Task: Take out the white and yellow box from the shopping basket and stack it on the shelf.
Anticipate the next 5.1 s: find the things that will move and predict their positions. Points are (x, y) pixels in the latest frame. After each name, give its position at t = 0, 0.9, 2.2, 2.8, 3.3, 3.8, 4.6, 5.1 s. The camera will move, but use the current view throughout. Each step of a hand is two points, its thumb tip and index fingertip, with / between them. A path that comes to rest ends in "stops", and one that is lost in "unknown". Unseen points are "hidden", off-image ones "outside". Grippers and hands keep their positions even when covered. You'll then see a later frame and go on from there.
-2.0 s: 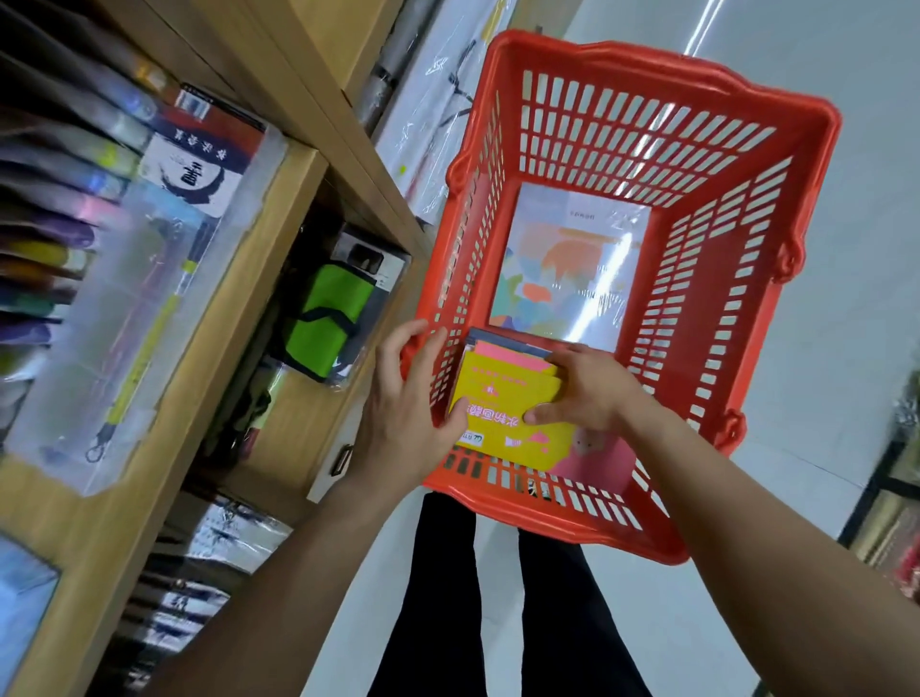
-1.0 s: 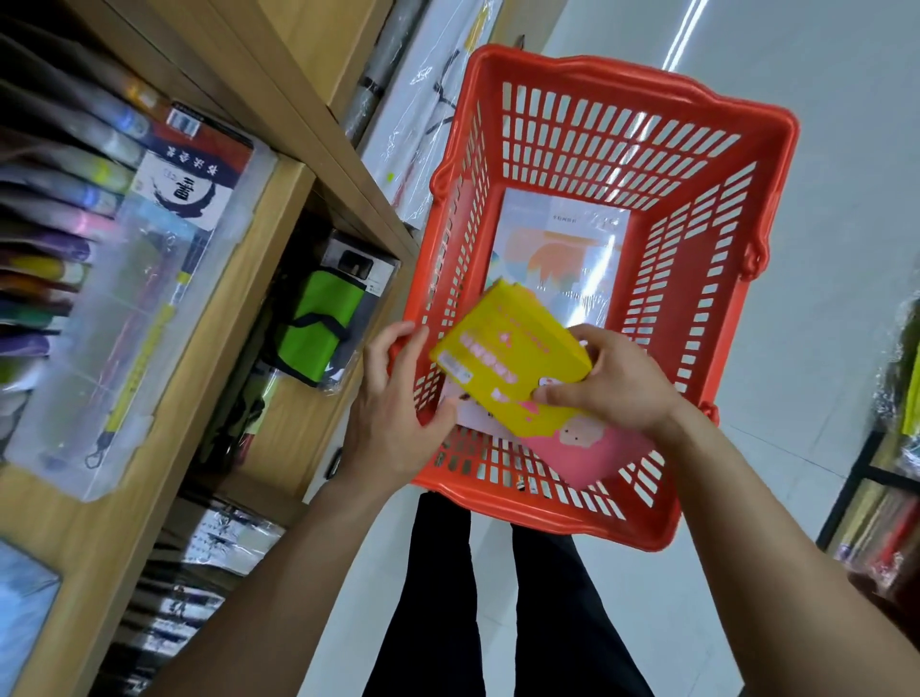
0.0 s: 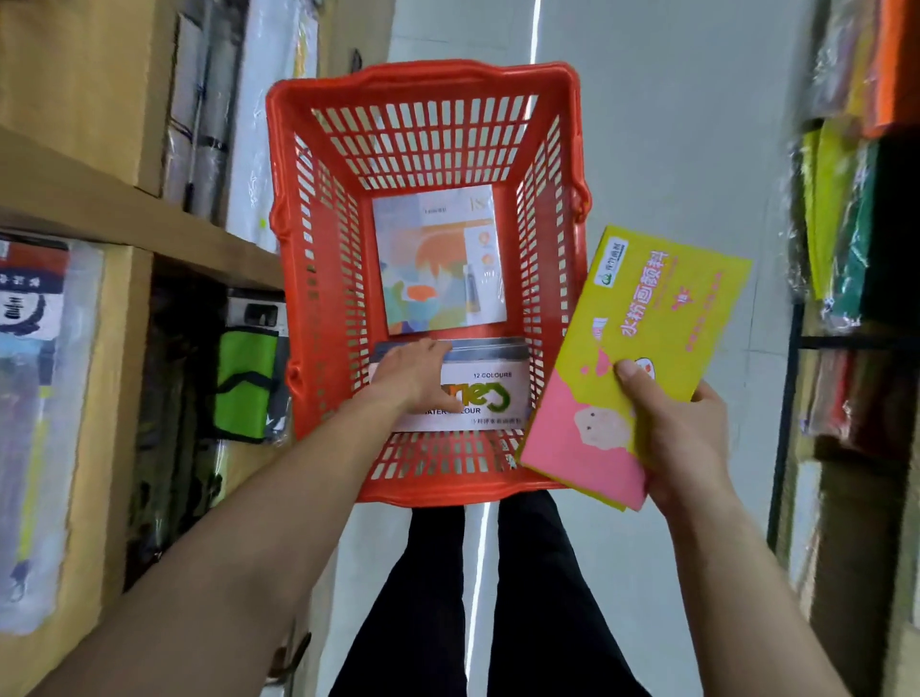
yellow and pink paint boxes: (635, 368) (621, 362) (599, 357) (433, 312) hidden hidden hidden hidden
stack of white Marie's watercolour boxes: (453, 385) (453, 385) (428, 341) outside hidden hidden hidden hidden
left hand: (464, 409)/(446, 346) (463, 404)/(449, 348) (442, 354)/(401, 316) outside unknown
right hand: (620, 368)/(627, 360) (610, 362)/(616, 342) (586, 350)/(613, 347) (382, 320)/(445, 227) unknown

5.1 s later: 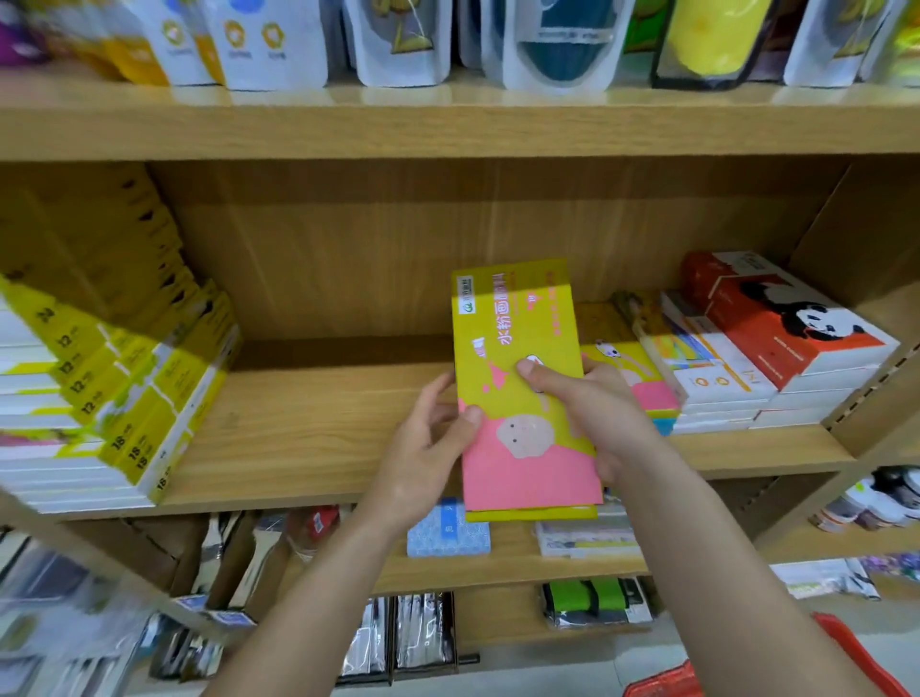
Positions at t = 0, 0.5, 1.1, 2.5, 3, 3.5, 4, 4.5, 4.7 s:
yellow and pink paint boxes: (523, 388) (415, 380) (420, 389) (427, 391) (495, 327) (602, 341) (593, 344) (602, 348) (602, 348)
left hand: (477, 411)/(464, 374) (385, 388)/(391, 375) (399, 403)/(387, 396) (398, 404)/(386, 383) (466, 348)/(471, 321) (514, 446)/(506, 375) (509, 439)/(501, 372) (437, 466)/(400, 399) (407, 443)/(383, 399)
right hand: (515, 365)/(520, 369) (508, 378)/(513, 364) (490, 415)/(486, 402) (426, 487)/(430, 433) (538, 350)/(547, 336) (642, 339)/(653, 340) (623, 375)/(633, 346) (565, 399)/(566, 382) (490, 428)/(496, 399)

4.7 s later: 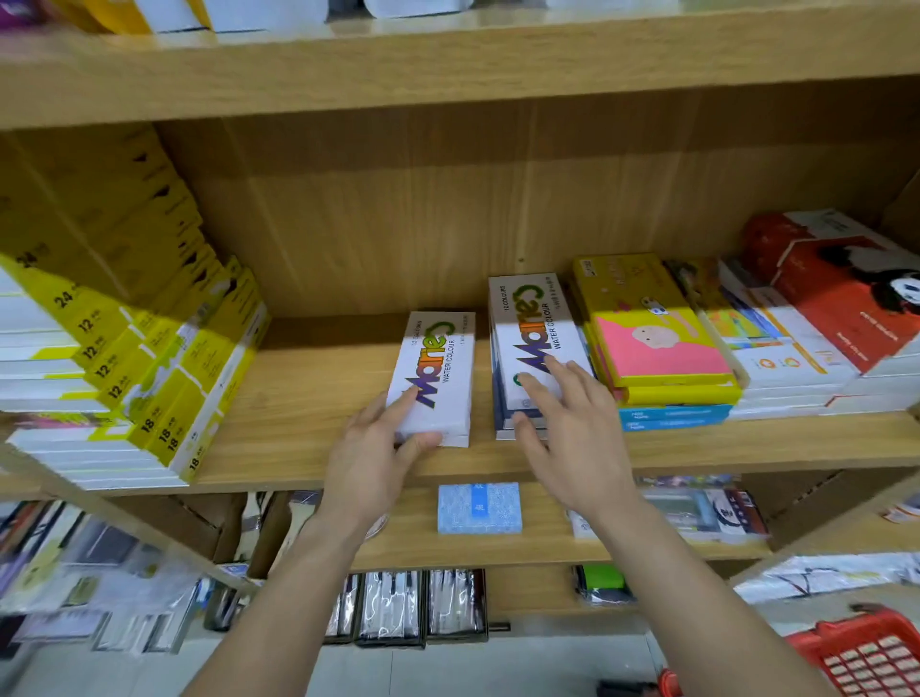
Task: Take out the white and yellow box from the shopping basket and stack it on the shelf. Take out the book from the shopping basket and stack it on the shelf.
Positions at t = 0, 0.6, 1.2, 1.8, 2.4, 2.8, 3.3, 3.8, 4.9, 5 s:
white Marie's watercolour box: (433, 377) (443, 368) (427, 409) (423, 402) (523, 334) (540, 330) stops
left hand: (435, 429)/(411, 382) (427, 396)/(392, 368) (404, 440)/(412, 406) (395, 421)/(398, 398) (541, 372)/(488, 331) (570, 401)/(506, 316) (658, 532)/(650, 469) outside (738, 658)/(774, 641) (739, 659)/(780, 645)
right hand: (524, 415)/(530, 383) (527, 416)/(525, 383) (465, 451)/(463, 423) (459, 438)/(462, 402) (596, 385)/(607, 352) (608, 384)/(611, 344) (770, 532)/(796, 493) outside outside outside

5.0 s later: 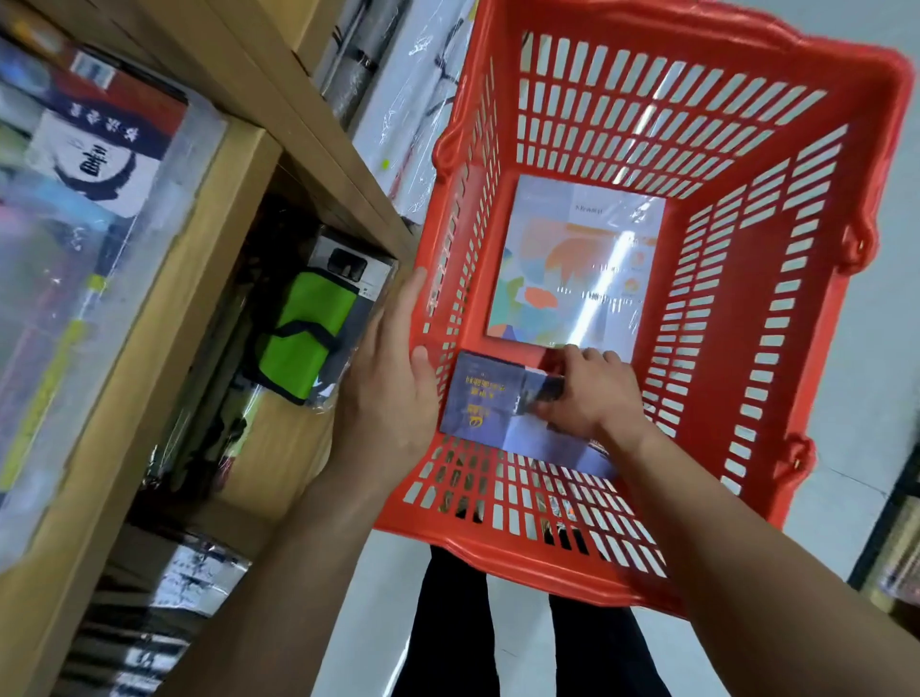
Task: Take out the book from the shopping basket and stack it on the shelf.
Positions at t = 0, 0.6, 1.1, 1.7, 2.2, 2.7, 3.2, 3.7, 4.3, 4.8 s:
blue box with building picture: (525, 414) (749, 270) (814, 317) (817, 313) outside hidden hidden hidden hidden hidden
flat box with colourful abstract cover: (575, 267) (575, 267) (563, 271) (579, 273) (613, 278) hidden hidden hidden hidden hidden
left hand: (414, 344)/(420, 269) (521, 315)/(517, 282) (563, 328)/(490, 274) (566, 309)/(537, 296) (617, 368)/(574, 337) unknown
right hand: (528, 402)/(556, 365) (768, 259)/(773, 272) (841, 302)/(832, 329) (842, 300)/(830, 323) outside unknown

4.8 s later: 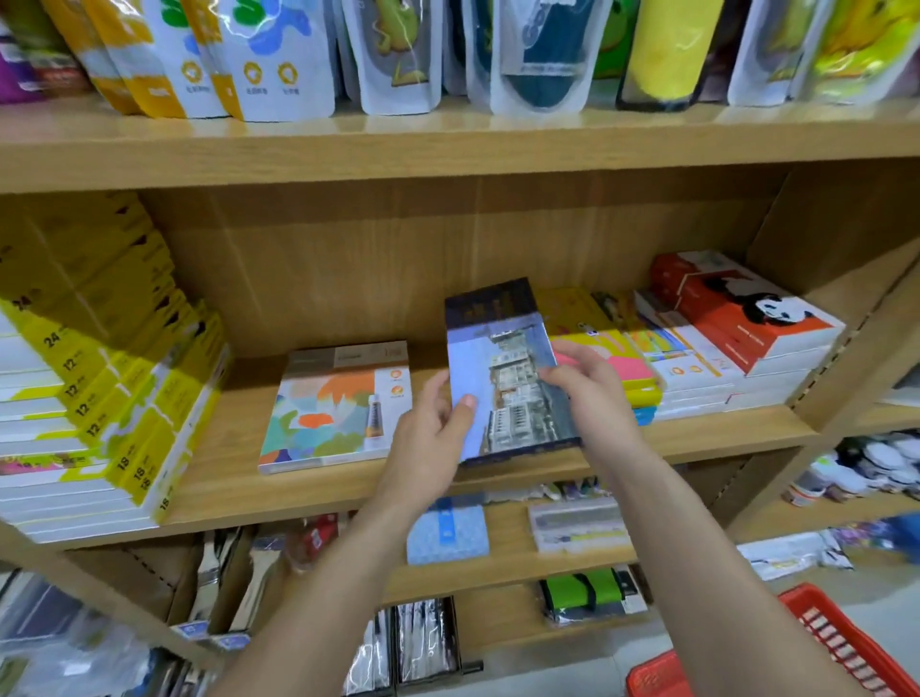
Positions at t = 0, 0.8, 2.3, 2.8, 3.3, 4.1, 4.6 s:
blue box with building picture: (507, 374) (501, 348) (680, 338) (677, 331) stops
left hand: (469, 393)/(452, 368) (509, 388)/(474, 353) (618, 401)/(608, 352) (622, 397)/(611, 352) (627, 398)/(614, 357) (454, 420)/(424, 379) (352, 447)/(349, 424)
right hand: (541, 368)/(544, 344) (536, 372)/(524, 361) (753, 337)/(737, 356) (682, 382)/(700, 367) (680, 379)/(682, 364) (551, 400)/(554, 358) (475, 403)/(479, 375)

